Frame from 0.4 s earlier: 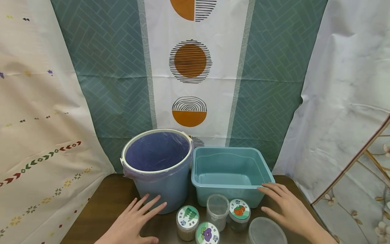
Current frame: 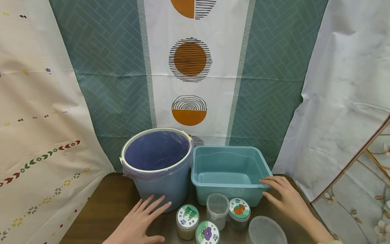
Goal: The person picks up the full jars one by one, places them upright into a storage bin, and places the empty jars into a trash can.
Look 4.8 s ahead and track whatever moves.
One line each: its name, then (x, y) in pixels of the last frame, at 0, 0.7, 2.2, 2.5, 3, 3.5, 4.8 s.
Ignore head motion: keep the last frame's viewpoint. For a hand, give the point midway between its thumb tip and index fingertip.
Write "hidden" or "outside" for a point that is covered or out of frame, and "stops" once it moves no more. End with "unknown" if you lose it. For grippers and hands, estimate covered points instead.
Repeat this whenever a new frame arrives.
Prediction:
filled jar with green vegetable label lid: (187, 222) (187, 222) (187, 222) (189, 222) (188, 222) (187, 213) (219, 156)
left hand: (166, 220) (178, 218) (196, 214) (194, 218) (193, 220) (191, 211) (223, 156)

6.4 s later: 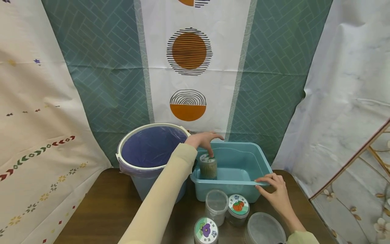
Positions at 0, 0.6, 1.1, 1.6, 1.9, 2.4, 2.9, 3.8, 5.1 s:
filled jar with purple fruit label lid: (206, 232) (206, 232) (206, 232) (206, 232) (206, 232) (206, 232) (206, 232) (207, 237) (200, 218)
left hand: (217, 149) (219, 148) (223, 147) (223, 155) (222, 168) (217, 192) (215, 214) (214, 237) (203, 217)

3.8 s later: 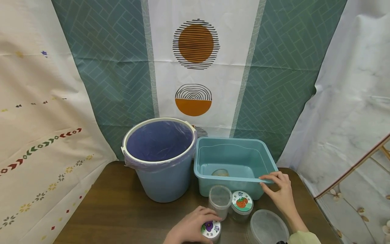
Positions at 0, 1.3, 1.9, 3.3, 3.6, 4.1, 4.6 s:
filled jar with purple fruit label lid: (210, 232) (203, 213) (210, 178) (212, 143) (212, 144) (211, 164) (211, 164)
left hand: (217, 232) (207, 213) (213, 179) (215, 142) stops

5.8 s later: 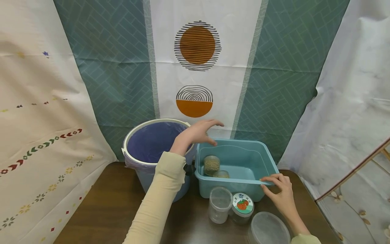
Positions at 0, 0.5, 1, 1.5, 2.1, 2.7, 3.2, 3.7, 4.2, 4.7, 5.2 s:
left hand: (219, 136) (196, 136) (164, 146) (148, 159) (144, 168) stops
right hand: (260, 184) (260, 185) (260, 185) (260, 185) (260, 184) (260, 184) (261, 185) (261, 198) (255, 218) (255, 230) (256, 230)

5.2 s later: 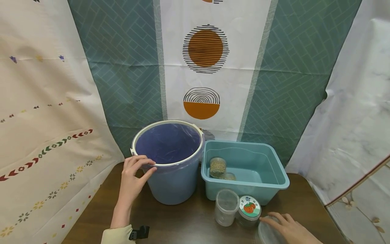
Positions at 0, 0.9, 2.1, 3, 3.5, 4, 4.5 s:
wide empty clear plastic jar: (275, 232) (276, 222) (200, 137) (167, 132) (165, 133) (164, 159) (164, 159)
right hand: (263, 234) (267, 223) (190, 135) (157, 131) stops

